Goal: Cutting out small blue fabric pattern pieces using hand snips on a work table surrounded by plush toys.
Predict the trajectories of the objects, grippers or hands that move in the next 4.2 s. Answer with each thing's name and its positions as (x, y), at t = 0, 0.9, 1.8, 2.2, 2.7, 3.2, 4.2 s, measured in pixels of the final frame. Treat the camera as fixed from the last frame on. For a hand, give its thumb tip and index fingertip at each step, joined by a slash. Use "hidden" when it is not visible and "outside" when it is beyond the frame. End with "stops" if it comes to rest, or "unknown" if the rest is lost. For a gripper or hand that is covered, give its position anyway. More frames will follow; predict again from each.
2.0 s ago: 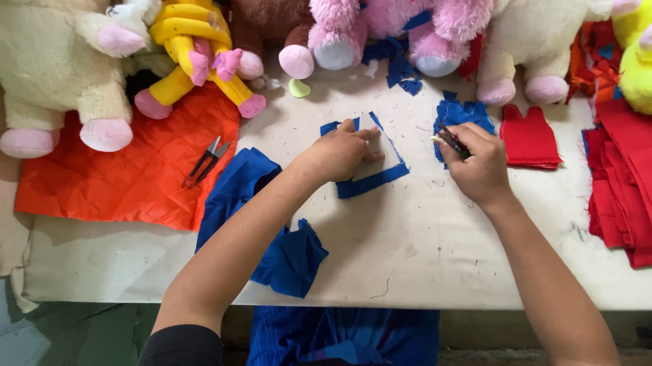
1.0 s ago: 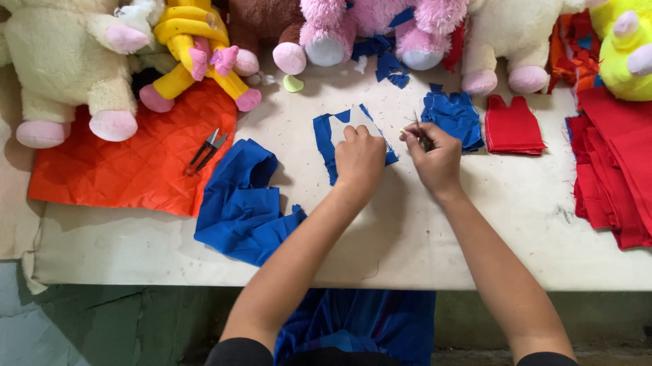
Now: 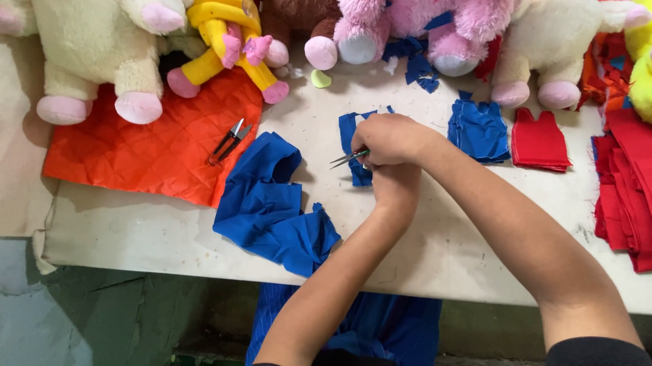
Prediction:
thread snips with green and red handle: (351, 157) (344, 151) (343, 125) (342, 115) (344, 102) (354, 96) (367, 99)
left hand: (401, 157)/(403, 159) (393, 164)/(400, 169) (390, 165)/(393, 162) (387, 164)/(392, 154) stops
right hand: (370, 164)/(366, 165) (364, 153)/(359, 146) (361, 133)/(357, 125) (359, 121)/(358, 115) (359, 112)/(361, 109) (366, 107)/(368, 107) (375, 111)/(377, 110)

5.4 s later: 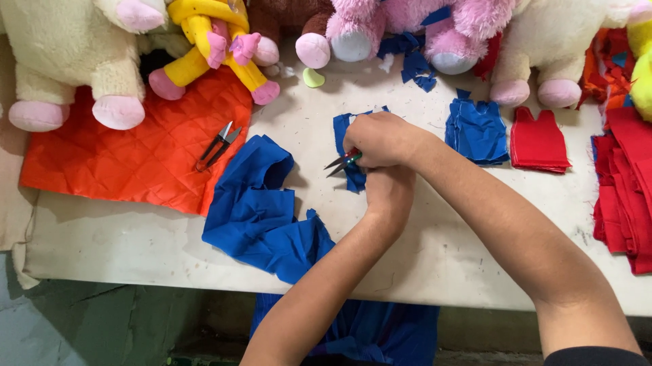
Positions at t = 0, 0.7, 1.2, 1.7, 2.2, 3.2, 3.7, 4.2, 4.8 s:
thread snips with green and red handle: (344, 161) (346, 121) (397, 96) (380, 103) (353, 106) (355, 109) (356, 106) (353, 108) (362, 117)
small blue fabric piece: (351, 155) (351, 155) (354, 149) (386, 159) (397, 151) stops
white pattern template: (367, 146) (367, 146) (376, 132) (386, 143) (391, 151) stops
small pale yellow chalk piece: hidden hidden (380, 106) (372, 116) (355, 116) (358, 118) hidden hidden hidden
left hand: (384, 167)/(392, 171) (387, 171)/(391, 163) (386, 165)/(391, 154) (380, 159)/(381, 139) stops
right hand: (362, 161)/(361, 157) (356, 129)/(347, 120) (384, 108)/(384, 100) (374, 117)/(373, 112) (357, 112)/(351, 105) (367, 115)/(361, 109) (366, 114)/(362, 111) (366, 113)/(363, 113) (375, 119)/(370, 120)

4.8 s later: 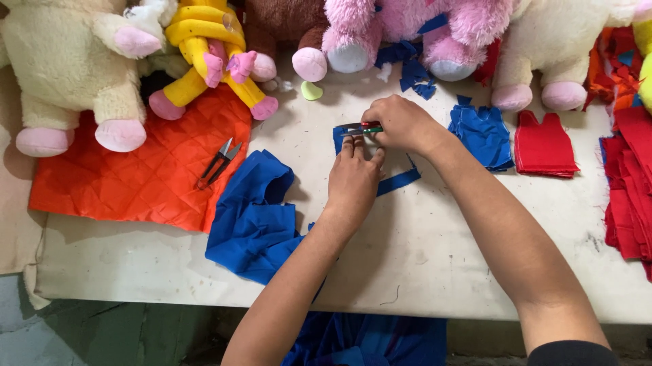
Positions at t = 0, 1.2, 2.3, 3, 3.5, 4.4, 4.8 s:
thread snips with green and red handle: (362, 128) (363, 129) (423, 111) (427, 114) (401, 135) (399, 140) (418, 125)
small blue fabric piece: (389, 182) (389, 182) (389, 182) (389, 182) (389, 182) (388, 160) (399, 140)
white pattern template: (391, 161) (391, 161) (364, 128) (340, 101) (340, 94) stops
small pale yellow chalk piece: hidden hidden hidden hidden (385, 131) (308, 95) (302, 97)
left hand: (379, 172)/(381, 148) (379, 172)/(382, 149) (366, 147)/(341, 109) (329, 126)/(335, 113) (377, 137)/(382, 129) (329, 113)/(319, 89) (378, 128)/(367, 117)
right hand: (374, 130)/(370, 131) (378, 133)/(376, 131) (420, 111)/(419, 104) (421, 111)/(421, 110) (385, 132)/(384, 133) (392, 145)/(400, 134) (402, 123)/(408, 121)

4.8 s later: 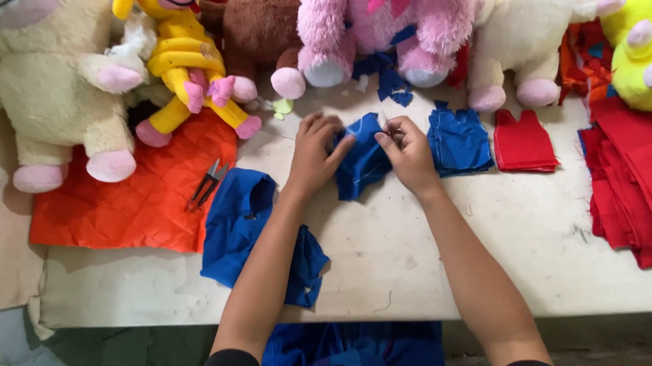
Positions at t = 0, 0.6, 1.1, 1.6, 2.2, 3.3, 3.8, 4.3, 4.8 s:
thread snips with green and red handle: (393, 133) (400, 127) (405, 127) (400, 122) (373, 140) (371, 141) (377, 147) (379, 150) (385, 151)
small blue fabric piece: (361, 156) (349, 169) (348, 161) (344, 151) (332, 144) (334, 141) (344, 149) (349, 147) (356, 151)
left hand: (355, 139)/(344, 129) (346, 146)/(346, 134) (348, 149)/(332, 96) (334, 138)/(349, 129) (349, 141)/(337, 110) (349, 140)/(333, 107) (364, 150)/(352, 113) (365, 148)/(350, 110) (372, 153)/(358, 113)
right hand: (378, 132)/(383, 130) (376, 138)/(372, 140) (378, 130)/(376, 127) (393, 122)/(377, 123) (381, 131)/(364, 153) (377, 133)/(362, 156) (379, 132)/(368, 159) (380, 128)/(368, 158) (391, 129)/(376, 152)

